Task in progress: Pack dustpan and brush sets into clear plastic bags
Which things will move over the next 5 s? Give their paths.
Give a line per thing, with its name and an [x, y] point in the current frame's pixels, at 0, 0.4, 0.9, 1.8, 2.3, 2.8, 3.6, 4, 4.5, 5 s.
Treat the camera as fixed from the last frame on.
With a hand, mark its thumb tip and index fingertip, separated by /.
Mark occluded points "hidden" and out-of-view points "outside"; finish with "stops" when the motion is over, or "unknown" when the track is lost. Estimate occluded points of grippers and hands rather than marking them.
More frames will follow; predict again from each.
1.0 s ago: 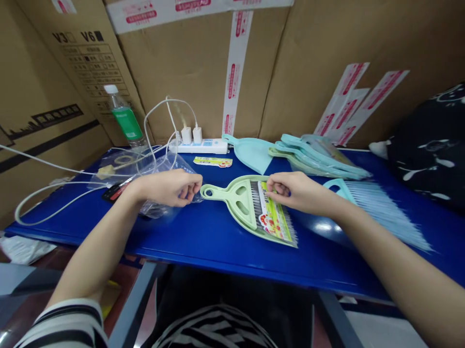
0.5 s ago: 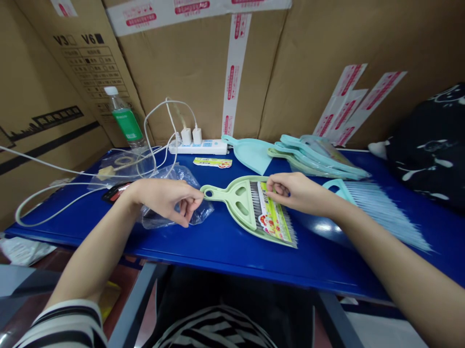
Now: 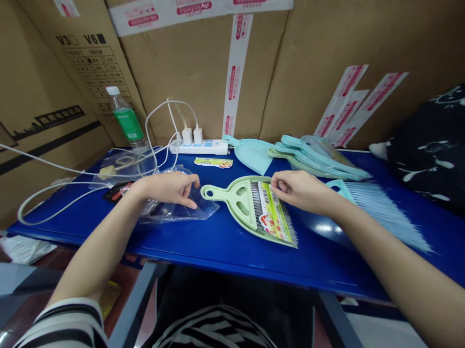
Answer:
green dustpan and brush set with label: [256, 206] [256, 206] [263, 210] [267, 212] [267, 210] [266, 209] [267, 211] [267, 212] [265, 211] [262, 207]
clear plastic bag: [177, 199] [175, 200] [177, 200] [176, 201] [178, 207] [181, 208] [187, 210] [197, 198] [210, 190] [209, 192]
left hand: [195, 208]/[196, 194] [208, 205]/[199, 199] [214, 202]/[208, 199] [201, 217]/[208, 197] [193, 227]/[215, 201] unknown
right hand: [274, 189]/[278, 193] [276, 182]/[271, 181] [277, 182]/[276, 188] [274, 179]/[277, 188] [275, 177]/[278, 189] [280, 182]/[262, 184] [281, 184]/[254, 180] [279, 185]/[256, 182] [280, 183]/[262, 184] [279, 176]/[266, 183]

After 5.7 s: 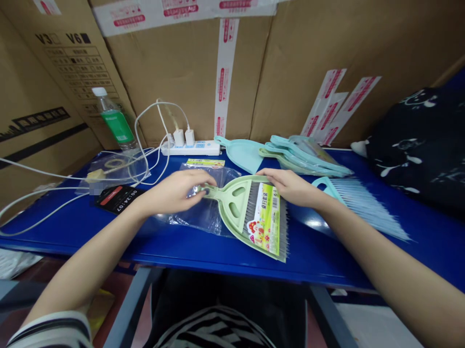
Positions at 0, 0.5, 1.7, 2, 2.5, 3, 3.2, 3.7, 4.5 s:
green dustpan and brush set with label: [249, 211] [250, 210] [247, 212] [247, 213] [247, 213] [243, 212] [241, 209] [238, 207] [236, 203]
clear plastic bag: [203, 203] [206, 202] [214, 208] [215, 209] [218, 209] [218, 209] [218, 208] [219, 208] [221, 205]
left hand: [203, 191]/[216, 191] [173, 181]/[174, 191] [197, 189]/[194, 197] [192, 190]/[191, 200] [199, 192]/[197, 199] [192, 191]/[192, 199] [190, 191]/[190, 199] [187, 191]/[187, 200] [185, 191]/[186, 198]
right hand: [264, 178]/[252, 185] [265, 178]/[253, 186] [261, 179]/[260, 183] [258, 180]/[258, 183] [257, 180]/[256, 184] [253, 179]/[259, 185] [254, 176]/[255, 182] [256, 183]/[247, 176] [255, 180]/[246, 171]

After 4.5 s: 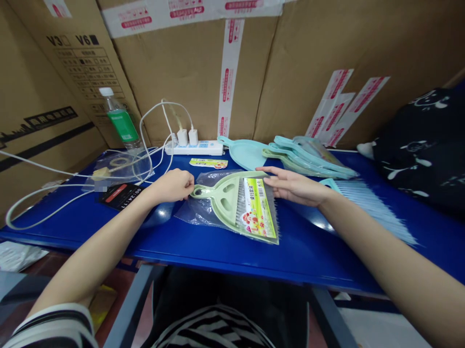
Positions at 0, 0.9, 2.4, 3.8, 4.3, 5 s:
clear plastic bag: [224, 204] [225, 204] [226, 204] [230, 203] [234, 203] [235, 203]
right hand: [258, 180]/[249, 171] [258, 189]/[248, 169] [258, 190]/[251, 163] [256, 186]/[251, 166] stops

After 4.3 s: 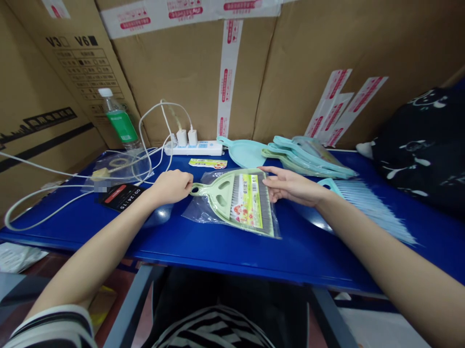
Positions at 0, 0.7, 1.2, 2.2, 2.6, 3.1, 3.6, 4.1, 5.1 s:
green dustpan and brush set with label: [234, 199] [231, 199] [230, 198] [226, 197] [222, 196] [222, 196] [221, 198] [222, 199] [225, 201]
clear plastic bag: [234, 203] [235, 203] [237, 203] [238, 203] [240, 204] [238, 205] [236, 206] [235, 209] [232, 213]
left hand: [187, 185]/[185, 193] [185, 184]/[185, 191] [184, 184]/[183, 190] [182, 181]/[181, 186] [180, 178]/[178, 183] [181, 177]/[179, 182] [182, 176]/[178, 179] [185, 175]/[175, 182] [198, 180]/[185, 191]
right hand: [257, 183]/[251, 169] [256, 186]/[247, 171] [258, 186]/[250, 171] [260, 187]/[253, 169] [261, 183]/[254, 167] [260, 187]/[252, 168] [261, 191]/[249, 172] [262, 195]/[249, 176] [256, 187]/[261, 190]

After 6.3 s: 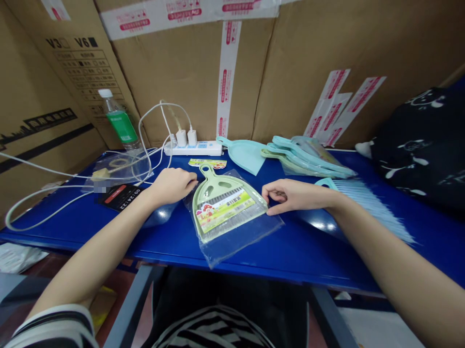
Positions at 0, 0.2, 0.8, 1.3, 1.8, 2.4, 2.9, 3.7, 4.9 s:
green dustpan and brush set with label: [223, 201] [223, 201] [223, 202] [223, 202] [225, 200] [225, 201] [225, 200] [229, 190] [228, 191]
clear plastic bag: [230, 215] [230, 215] [230, 215] [230, 215] [231, 212] [231, 214] [231, 213] [232, 201] [230, 203]
left hand: [193, 181]/[189, 188] [195, 183]/[189, 189] [198, 185]/[192, 189] [195, 188]/[188, 196] [200, 182]/[195, 189] [195, 192]/[181, 199] [194, 195]/[183, 203] [200, 182]/[192, 192] [205, 207]/[190, 207]
right hand: [263, 216]/[271, 207] [263, 217]/[273, 210] [256, 213]/[274, 210] [257, 209]/[274, 211] [261, 219]/[276, 217] [261, 218]/[276, 217] [257, 211]/[277, 212] [255, 205]/[276, 206] [253, 213]/[253, 210]

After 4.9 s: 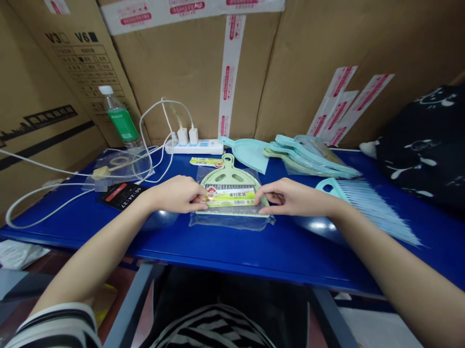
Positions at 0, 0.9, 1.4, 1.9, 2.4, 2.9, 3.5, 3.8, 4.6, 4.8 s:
left hand: [206, 207]/[191, 206] [217, 210]/[226, 212] [220, 210]/[229, 205] [222, 207]/[227, 206] [221, 209]/[227, 205] [221, 207]/[226, 205] [220, 213]/[223, 212] [219, 214]/[218, 216] [216, 214]/[215, 221] [215, 220]/[214, 222]
right hand: [256, 213]/[255, 209] [253, 209]/[265, 212] [254, 206]/[264, 210] [254, 207]/[262, 211] [253, 207]/[264, 211] [254, 207]/[263, 212] [249, 207]/[269, 210] [252, 211]/[262, 211] stops

